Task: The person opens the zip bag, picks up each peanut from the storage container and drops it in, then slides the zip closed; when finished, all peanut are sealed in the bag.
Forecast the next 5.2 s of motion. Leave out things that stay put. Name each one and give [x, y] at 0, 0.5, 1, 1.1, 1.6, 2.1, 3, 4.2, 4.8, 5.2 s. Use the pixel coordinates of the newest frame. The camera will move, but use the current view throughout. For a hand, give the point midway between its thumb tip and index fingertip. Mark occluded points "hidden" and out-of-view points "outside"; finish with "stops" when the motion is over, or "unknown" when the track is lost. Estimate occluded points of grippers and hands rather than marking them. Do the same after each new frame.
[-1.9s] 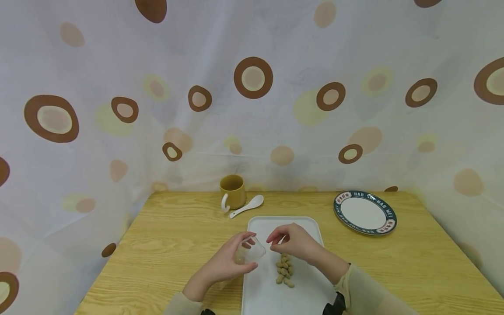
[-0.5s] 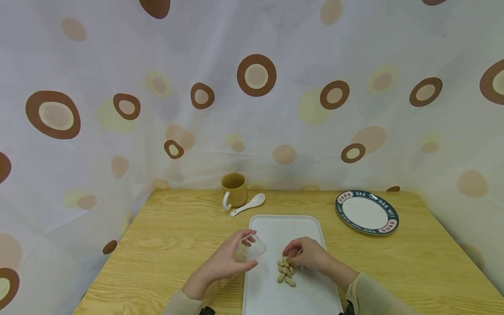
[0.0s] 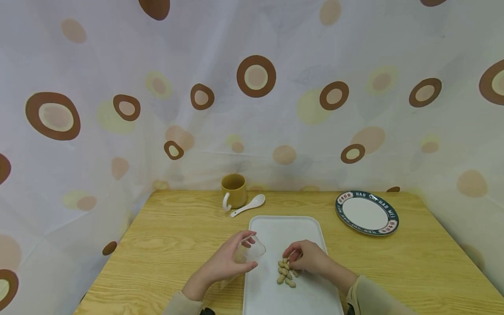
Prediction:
peanut in shell: [294, 272] [294, 267] [288, 255] [284, 253] [271, 246] hidden hidden hidden hidden hidden
right hand: [292, 259] [291, 252] [285, 242] [283, 241] [270, 233] [261, 235] [287, 243] [292, 246] stops

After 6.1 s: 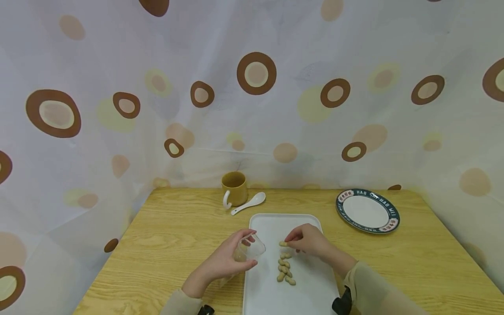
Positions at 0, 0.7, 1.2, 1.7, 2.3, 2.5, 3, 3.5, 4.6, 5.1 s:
peanut in shell: [283, 244] [269, 234] [260, 239] hidden hidden hidden hidden hidden hidden hidden
peanut in shell: [286, 256] [286, 256] [286, 256] [286, 256] [286, 256] [286, 256] [286, 256] [285, 255] [285, 255] [283, 243]
right hand: [291, 241] [276, 232] [268, 235] [270, 235] [285, 239] [289, 241] [293, 246] [293, 251] [293, 252] [292, 241]

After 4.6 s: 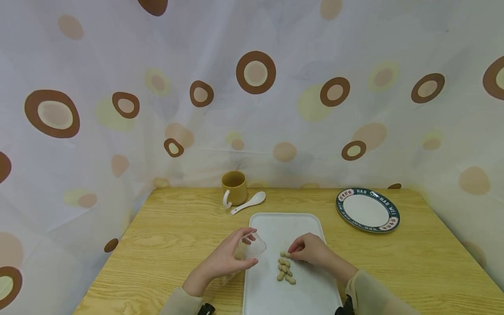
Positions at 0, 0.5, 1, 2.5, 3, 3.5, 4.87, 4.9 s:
peanut in shell: [285, 255] [283, 243] [270, 233] hidden hidden hidden hidden hidden
right hand: [294, 251] [292, 241] [280, 231] [279, 239] [288, 247] [292, 252] [292, 261] [293, 261]

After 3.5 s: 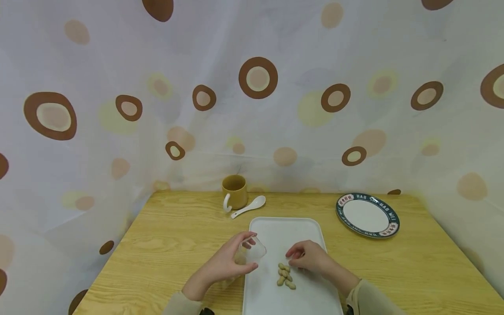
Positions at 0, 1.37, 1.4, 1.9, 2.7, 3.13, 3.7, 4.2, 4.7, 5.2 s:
peanut in shell: [283, 267] [283, 267] [283, 266] [285, 256] [273, 240] [264, 243] hidden hidden hidden hidden
right hand: [292, 256] [292, 265] [293, 265] [292, 256] [279, 240] [272, 241] [276, 241] [283, 247] [289, 255] [290, 262]

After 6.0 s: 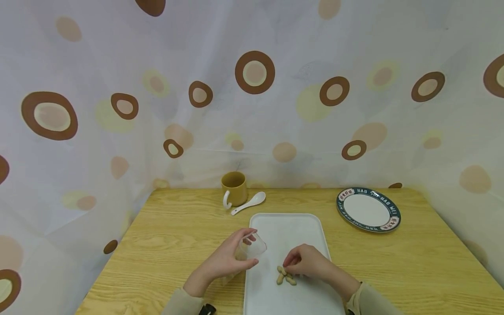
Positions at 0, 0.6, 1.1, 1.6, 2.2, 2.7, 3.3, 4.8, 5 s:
peanut in shell: [290, 275] [289, 274] [290, 272] [289, 252] [274, 242] [264, 241] hidden hidden hidden
right hand: [289, 265] [290, 268] [293, 266] [292, 247] [278, 236] [269, 235] [275, 238] [290, 270] [290, 271]

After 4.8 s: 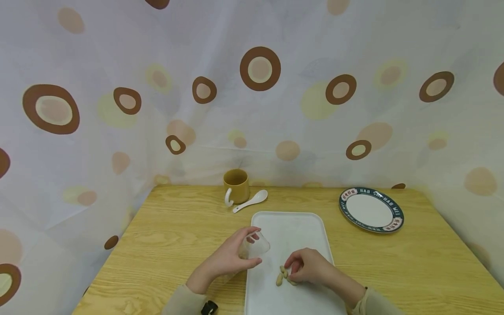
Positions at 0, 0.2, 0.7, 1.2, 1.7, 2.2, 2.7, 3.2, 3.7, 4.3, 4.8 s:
peanut in shell: [292, 281] [292, 281] [295, 274] [285, 248] [270, 241] hidden hidden hidden hidden hidden hidden
peanut in shell: [284, 271] [284, 271] [284, 271] [284, 271] [284, 271] [284, 271] [284, 271] [284, 271] [283, 270] [285, 258] [277, 243]
right hand: [292, 270] [292, 271] [295, 264] [285, 240] [271, 231] [272, 232] [287, 245] [288, 263] [287, 267] [290, 255] [281, 240]

